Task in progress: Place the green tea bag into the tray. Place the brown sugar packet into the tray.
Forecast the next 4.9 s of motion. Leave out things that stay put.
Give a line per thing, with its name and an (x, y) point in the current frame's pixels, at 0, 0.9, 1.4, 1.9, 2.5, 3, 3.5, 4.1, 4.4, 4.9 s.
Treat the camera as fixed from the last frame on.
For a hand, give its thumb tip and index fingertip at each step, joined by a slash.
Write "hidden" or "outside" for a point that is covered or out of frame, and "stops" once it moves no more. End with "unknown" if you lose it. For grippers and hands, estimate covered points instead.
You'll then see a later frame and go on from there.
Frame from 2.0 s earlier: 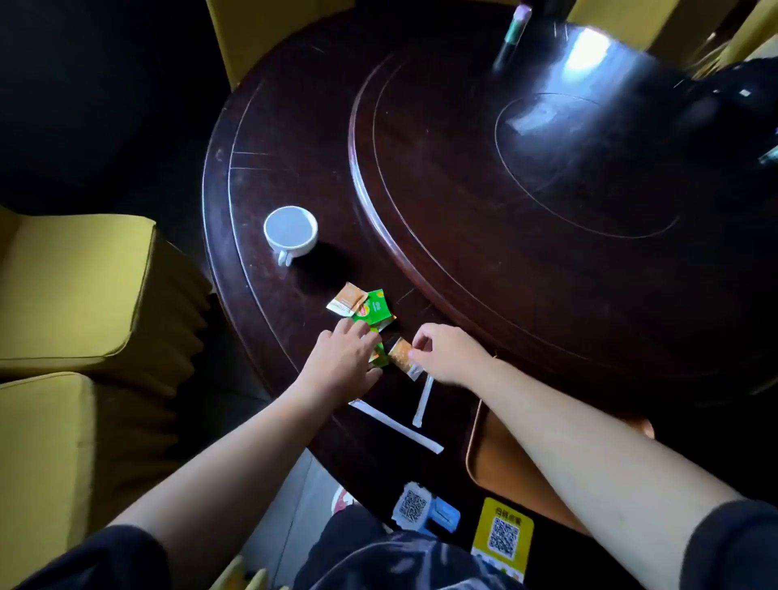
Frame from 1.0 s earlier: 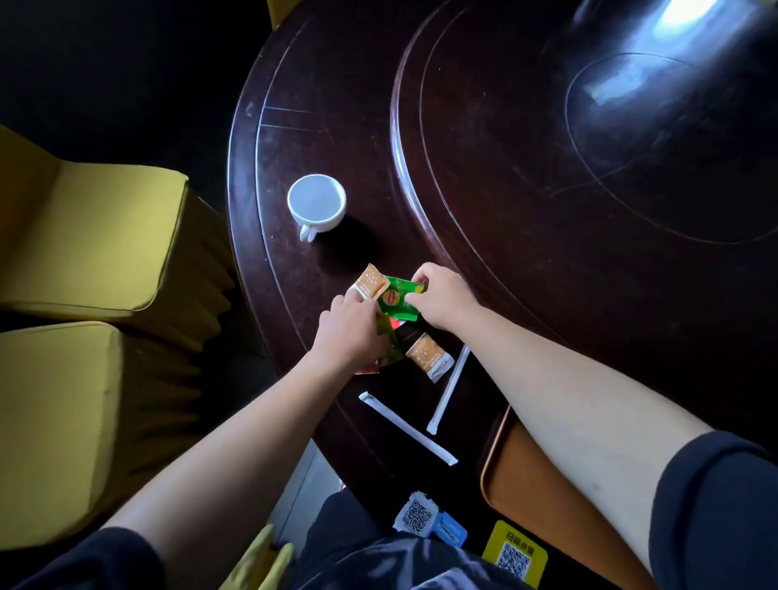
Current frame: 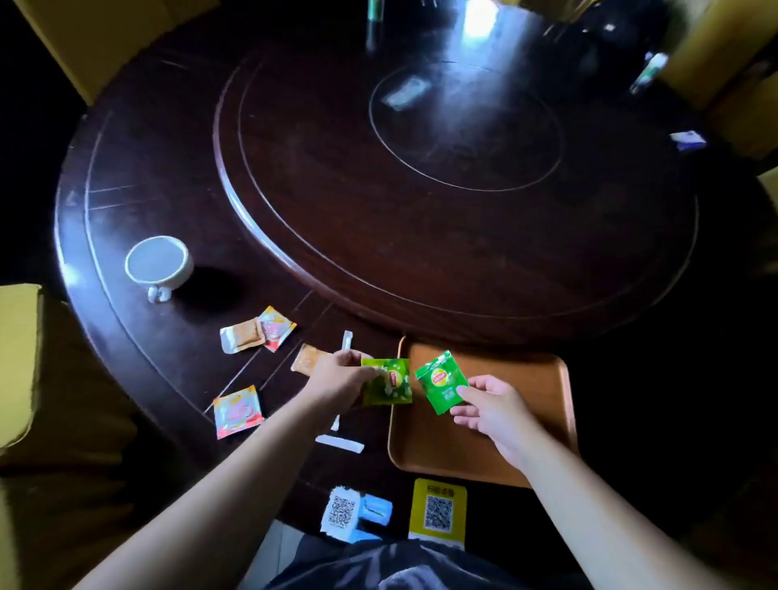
light green tea bag: (387, 381) (424, 377) (423, 358) stops
dark green tea bag: (442, 381) (462, 390) (456, 366) stops
brown sugar packet: (243, 336) (243, 336) (243, 336) (243, 336) (243, 336) (243, 336) (246, 336) (256, 341) (326, 365) (424, 413)
brown sugar packet: (310, 360) (310, 360) (310, 360) (310, 360) (310, 360) (310, 361) (309, 361) (324, 367) (388, 373) (465, 414)
left hand: (383, 374)/(375, 369) (424, 417)/(432, 391) (424, 383)/(432, 374) (428, 379)/(432, 373) (321, 387)/(310, 381) (253, 380)/(227, 358) (245, 353)/(228, 329) (251, 341)/(247, 335) (317, 367)/(314, 367) (428, 413)/(420, 409)
right hand: (460, 392)/(459, 389) (468, 411)/(460, 384) (459, 389)/(455, 367) (461, 385)/(457, 364) (410, 375)/(417, 374) (311, 369)/(317, 352) (302, 370)/(312, 345) (317, 373)/(319, 372) (384, 384)/(382, 374) (469, 417)/(472, 417)

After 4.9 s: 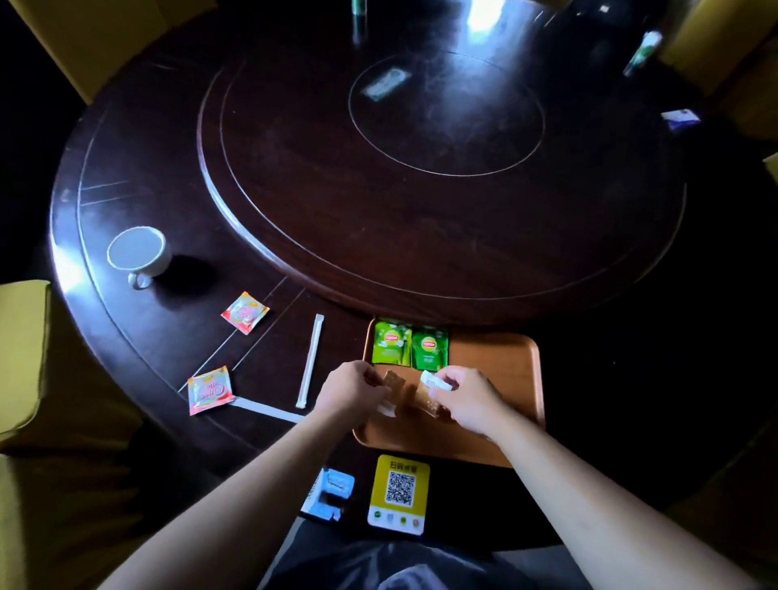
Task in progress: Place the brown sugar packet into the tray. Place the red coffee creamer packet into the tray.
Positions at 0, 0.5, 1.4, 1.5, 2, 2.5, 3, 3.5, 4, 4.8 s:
brown sugar packet: (389, 392) (389, 397) (392, 411) (393, 407) (396, 386) (395, 383) hidden hidden hidden (390, 384)
red coffee creamer packet: (210, 391) (210, 391) (210, 391) (210, 391) (210, 391) (210, 391) (210, 391) (217, 388) (205, 391) (353, 375)
red coffee creamer packet: (246, 313) (246, 313) (246, 313) (246, 313) (246, 313) (246, 313) (246, 313) (246, 313) (241, 314) (401, 367)
left hand: (389, 390)/(382, 387) (378, 427)/(396, 398) (401, 431)/(396, 400) (386, 429)/(396, 415) (395, 406)/(407, 400) (395, 400)/(405, 390) (299, 385)/(293, 383) (218, 395)/(203, 363) (186, 391)/(189, 388) (350, 397)/(341, 385)
right hand: (432, 395)/(434, 395) (423, 402)/(424, 376) (437, 411)/(427, 392) (439, 412)/(427, 394) (437, 405)/(424, 386) (435, 403)/(424, 384) (350, 368)/(360, 366) (255, 334)/(264, 316) (235, 319)/(235, 284) (422, 372)/(420, 369)

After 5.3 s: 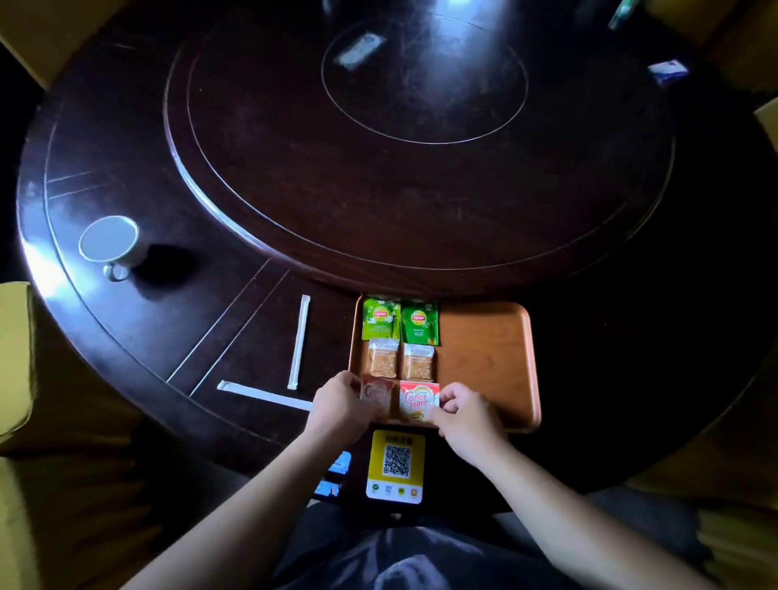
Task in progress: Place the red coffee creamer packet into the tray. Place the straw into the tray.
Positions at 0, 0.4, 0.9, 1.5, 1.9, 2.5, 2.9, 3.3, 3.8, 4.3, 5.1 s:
paper-wrapped straw: (269, 397) (269, 397) (269, 397) (269, 397) (269, 397) (256, 404) (263, 403) (291, 386) (462, 352) (466, 370) (471, 365)
paper-wrapped straw: (299, 342) (299, 342) (299, 342) (299, 342) (299, 342) (303, 344) (298, 314) (445, 301) (505, 365) (517, 368) (509, 368)
left hand: (385, 398)/(367, 392) (366, 402)/(371, 388) (383, 439)/(396, 421) (382, 409)/(384, 404) (282, 404)/(281, 384) (249, 405)/(244, 411) (247, 417)/(242, 415) (285, 396)/(289, 392) (463, 372)/(462, 366) (477, 378)/(466, 348) (479, 389)/(482, 337)
right hand: (429, 411)/(437, 411) (423, 407)/(423, 392) (427, 411)/(409, 403) (419, 394)/(408, 388) (349, 365)/(341, 354) (322, 349)/(319, 352) (308, 318)/(307, 313) (447, 301)/(451, 299) (505, 358)/(505, 353) (518, 379)/(511, 354) (502, 390)/(501, 353)

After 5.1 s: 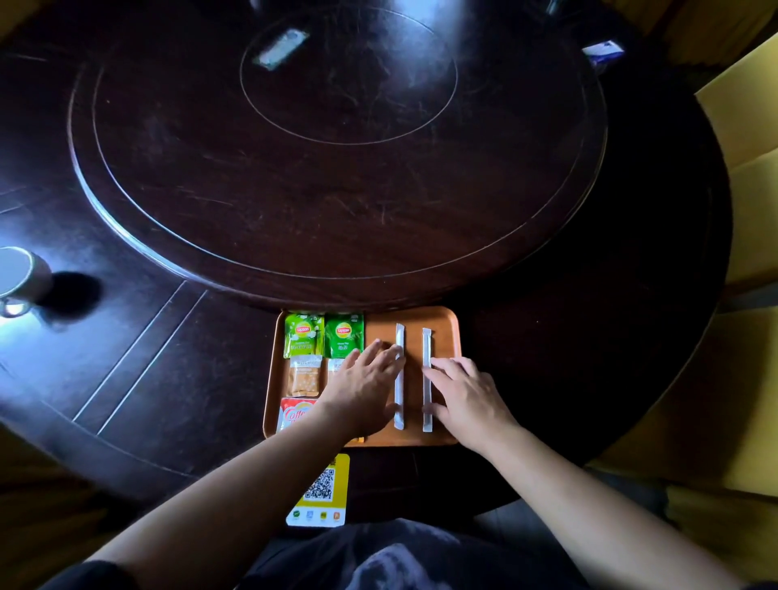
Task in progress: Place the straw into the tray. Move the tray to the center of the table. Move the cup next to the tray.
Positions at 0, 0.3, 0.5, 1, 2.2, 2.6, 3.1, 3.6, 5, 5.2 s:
paper-wrapped straw: (399, 376) (382, 205) stops
paper-wrapped straw: (427, 380) (396, 205) stops
white cup: (16, 277) (16, 277) (16, 277) (16, 277) (16, 277) (16, 277) (16, 277) (16, 277) (19, 275) (45, 257)
left hand: (402, 402)/(405, 347) (388, 393)/(387, 349) (320, 364)/(305, 333) (272, 382)/(274, 366) (235, 232)/(236, 222) (265, 200)/(267, 190) (272, 205)/(269, 200) (207, 285)/(200, 283) (5, 295)/(0, 314) (22, 280)/(16, 297)
right hand: (426, 401)/(426, 362) (435, 385)/(440, 352) (456, 372)/(469, 344) (461, 382)/(461, 372) (417, 222)/(418, 225) (428, 193)/(427, 197) (422, 197)/(426, 206) (350, 252)/(354, 256) (175, 289)/(176, 268) (177, 293)/(178, 268)

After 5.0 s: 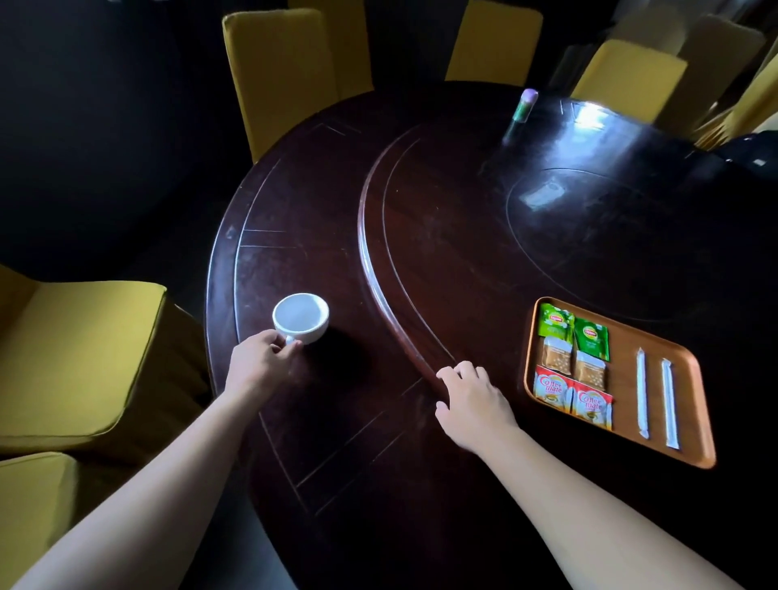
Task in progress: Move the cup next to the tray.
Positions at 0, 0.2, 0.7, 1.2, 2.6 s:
white cup: (300, 317) (332, 315) (443, 301) (495, 319) (510, 316)
left hand: (299, 340)/(287, 355) (326, 338)/(314, 351) (433, 325)/(419, 332) (481, 335)/(469, 340) (537, 341)/(502, 296)
right hand: (438, 399)/(442, 376) (441, 405)/(444, 377) (491, 430)/(496, 409) (508, 438)/(517, 420) (506, 447)/(520, 427)

